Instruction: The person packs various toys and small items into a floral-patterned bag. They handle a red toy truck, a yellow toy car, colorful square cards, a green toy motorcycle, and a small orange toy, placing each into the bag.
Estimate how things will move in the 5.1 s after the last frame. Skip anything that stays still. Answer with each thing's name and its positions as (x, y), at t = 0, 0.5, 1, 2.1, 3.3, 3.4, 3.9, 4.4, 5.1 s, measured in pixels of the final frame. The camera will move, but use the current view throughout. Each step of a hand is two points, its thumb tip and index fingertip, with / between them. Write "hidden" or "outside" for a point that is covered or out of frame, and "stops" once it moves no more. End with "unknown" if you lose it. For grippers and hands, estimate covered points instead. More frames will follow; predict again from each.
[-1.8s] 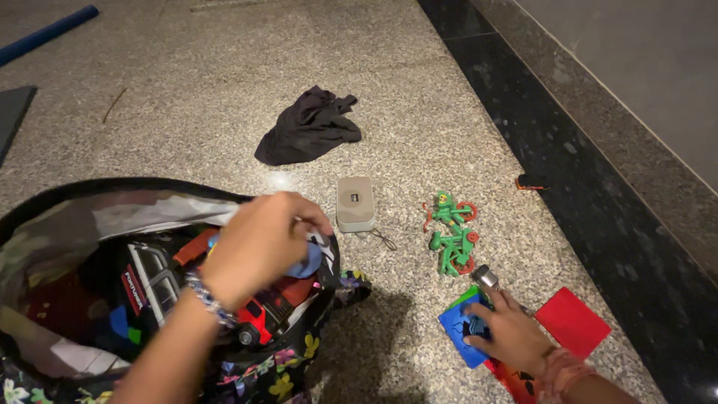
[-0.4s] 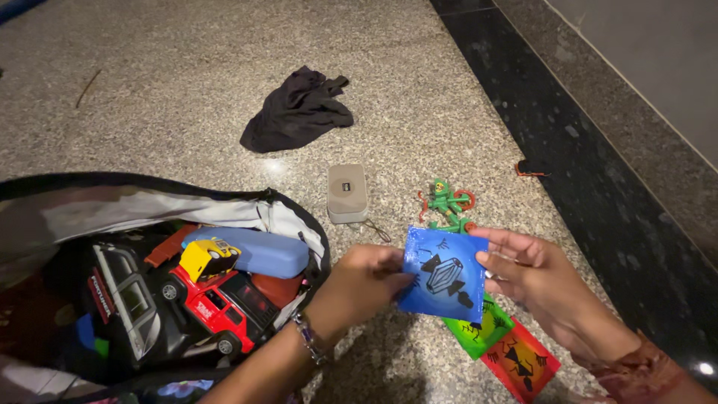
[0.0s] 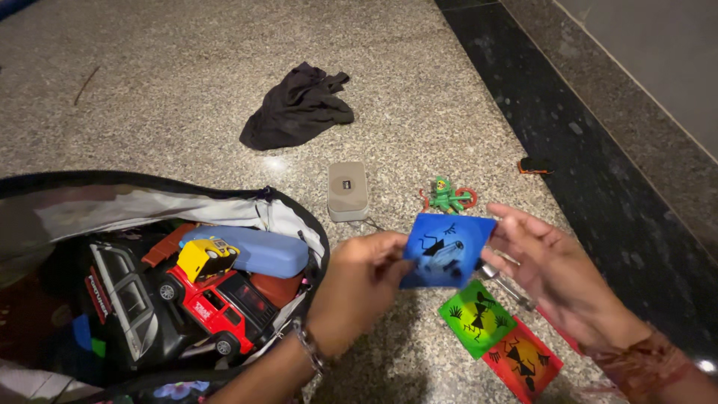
blue painted square coaster: (445, 251) (449, 246) (336, 226) (106, 281) stops
green painted square coaster: (477, 319) (477, 319) (477, 319) (474, 325) (445, 247) (441, 243) (432, 244) (397, 197) (453, 209)
left hand: (413, 265)/(421, 249) (408, 274)/(419, 242) (302, 191)/(323, 182) (267, 222)/(287, 208) (396, 265)/(388, 220) (405, 264)/(398, 221) (398, 260)/(407, 220) (359, 237)/(372, 212) (400, 262)/(405, 238)
right hand: (510, 224)/(485, 213) (528, 217)/(500, 215) (535, 220)/(507, 225) (473, 317)/(476, 295) (485, 259)/(474, 255) (482, 258)/(468, 252) (466, 261)/(449, 242) (487, 222)/(447, 219) (467, 256)/(455, 235)

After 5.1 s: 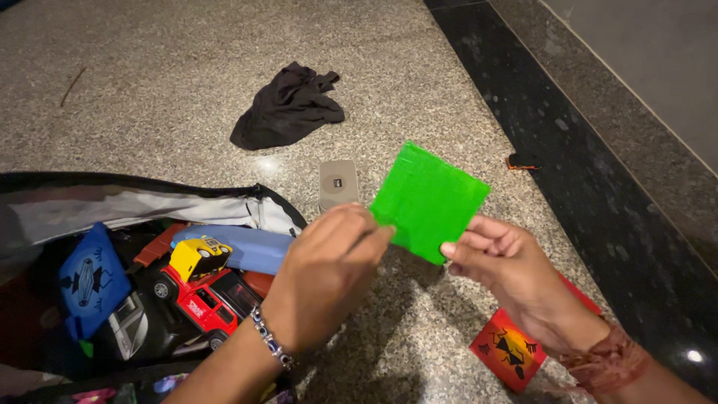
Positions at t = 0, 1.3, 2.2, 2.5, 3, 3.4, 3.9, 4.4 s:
green painted square coaster: (430, 203) (120, 259) (104, 273) stops
red painted square coaster: (509, 349) (509, 349) (507, 350) (500, 344) (500, 340) (472, 301) (435, 275) (422, 249)
left hand: (381, 257)/(386, 234) (125, 176)/(136, 169) (371, 274)/(388, 269) (398, 290)/(405, 284) (393, 294)/(408, 285) (395, 294)/(404, 277) (407, 287)/(413, 268) (396, 267)/(396, 250)
right hand: (450, 251)/(438, 230) (465, 255)/(457, 234) (497, 343)/(505, 294) (496, 363)/(503, 297) (493, 362)/(504, 309) (484, 285)/(496, 297) (466, 257)/(464, 277) (455, 277)/(447, 274)

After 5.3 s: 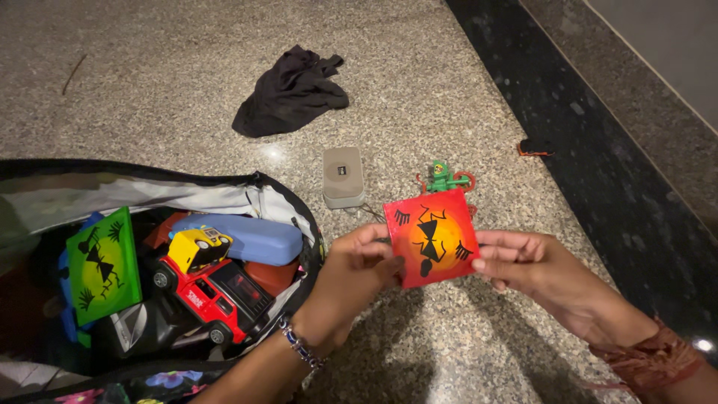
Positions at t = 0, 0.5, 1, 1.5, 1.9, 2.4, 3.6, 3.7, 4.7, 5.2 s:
red painted square coaster: (432, 238) (464, 259) (442, 260) (438, 259) (438, 249) (432, 250) hidden hidden (75, 291) (75, 291)
red painted square coaster: (587, 294) (587, 294) (587, 294) hidden hidden hidden hidden hidden (570, 296) (579, 304)
left hand: (402, 260)/(407, 241) (427, 271)/(429, 234) (419, 261)/(420, 251) (400, 245)/(407, 254) (402, 262)/(414, 249) (399, 268)/(413, 247) (109, 227)/(74, 199) (166, 223)/(128, 199) (402, 293)/(391, 286) (393, 275)/(384, 257)
right hand: (477, 263)/(467, 244) (488, 247)/(464, 244) (481, 268)/(470, 278) (489, 237)/(503, 265) (496, 236)/(481, 252) (490, 248)/(466, 245) (507, 225)/(476, 223) (506, 226)/(474, 223) (559, 311)/(564, 274) (570, 291)/(586, 279)

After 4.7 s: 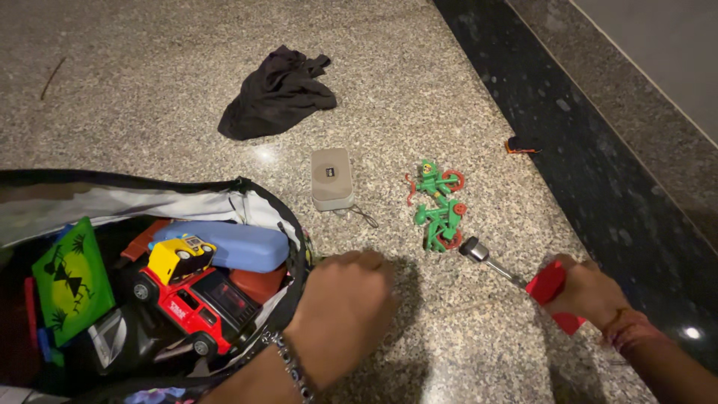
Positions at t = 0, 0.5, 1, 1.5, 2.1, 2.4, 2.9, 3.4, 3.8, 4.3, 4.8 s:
red painted square coaster: (558, 295) (565, 301) (454, 247) (428, 234) (427, 222) (431, 215) (449, 246) (433, 235) (434, 238) (423, 206) (448, 221)
left hand: (389, 300)/(377, 293) (378, 282)/(368, 264) (398, 270)/(403, 253) (391, 267)/(394, 237) (399, 288)/(413, 256) (401, 261)/(385, 200) (385, 263)/(400, 245) (389, 258)/(396, 236) (381, 256)/(394, 238) (392, 249)/(394, 226) (388, 231)/(412, 225)
right hand: (547, 309)/(551, 272) (557, 288)/(573, 276) (483, 228)/(469, 216) (474, 227)/(456, 217) (477, 240)/(451, 221) (478, 237)/(458, 209) (484, 251)/(466, 232) (485, 241)/(468, 224) (478, 251)/(476, 207) (477, 242)/(472, 202) (499, 226)/(490, 207)

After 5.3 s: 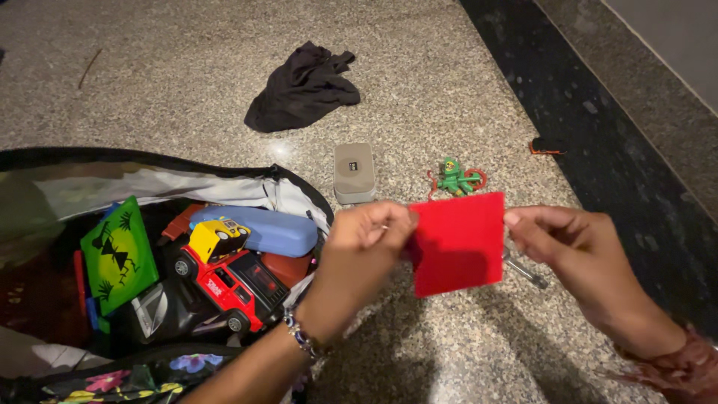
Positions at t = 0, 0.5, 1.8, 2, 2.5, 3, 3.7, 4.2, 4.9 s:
red painted square coaster: (457, 244) (247, 190) hidden hidden hidden hidden hidden hidden hidden
metal tool with black head: (524, 269) (524, 269) (507, 253) (507, 253) (494, 254) (473, 265) (469, 270) (494, 259) (313, 188)
left hand: (413, 216)/(423, 228) (213, 140)/(224, 133) (407, 296)/(426, 282) (409, 301)/(429, 286) (439, 278)/(437, 236) (439, 265)/(444, 253) (421, 241)/(417, 290) (463, 292)/(465, 255) (283, 200)/(304, 169)
right hand: (517, 224)/(502, 219) (508, 234)/(497, 223) (523, 282)/(521, 253) (527, 277)/(521, 258) (520, 269)/(502, 280) (530, 286)/(509, 271) (531, 270)/(512, 268) (556, 255)/(532, 240) (547, 244)/(533, 225)

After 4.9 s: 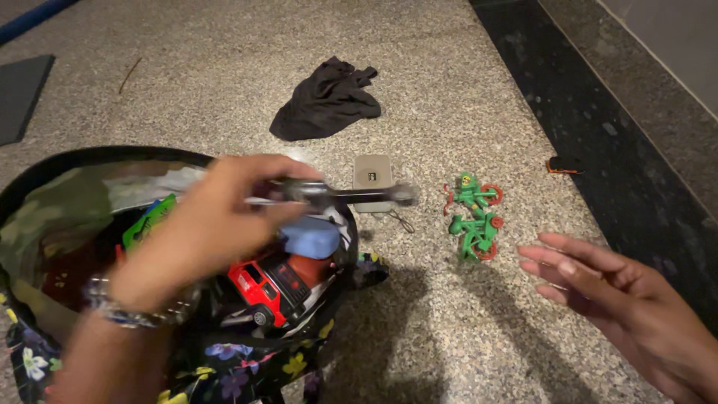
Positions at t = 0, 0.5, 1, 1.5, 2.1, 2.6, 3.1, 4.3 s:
metal tool with black head: (342, 195) (258, 225) (284, 214) stops
green toy bicycle: (473, 215) (473, 215) (473, 215) (473, 215) (480, 205) (479, 210) (474, 201) (462, 197)
left hand: (314, 205)/(333, 177) (223, 217)/(239, 201) (262, 186)/(276, 165) (450, 291)/(470, 271) (443, 296)/(445, 271) (444, 296)/(442, 278) (448, 244)/(430, 224) (407, 221)/(407, 199)
right hand: (565, 260)/(551, 241) (561, 271)/(542, 259) (552, 271)/(537, 265) (511, 270)/(502, 258) (463, 258)/(477, 214) (497, 244)/(494, 228) (539, 209)/(495, 224) (514, 230)/(505, 210)

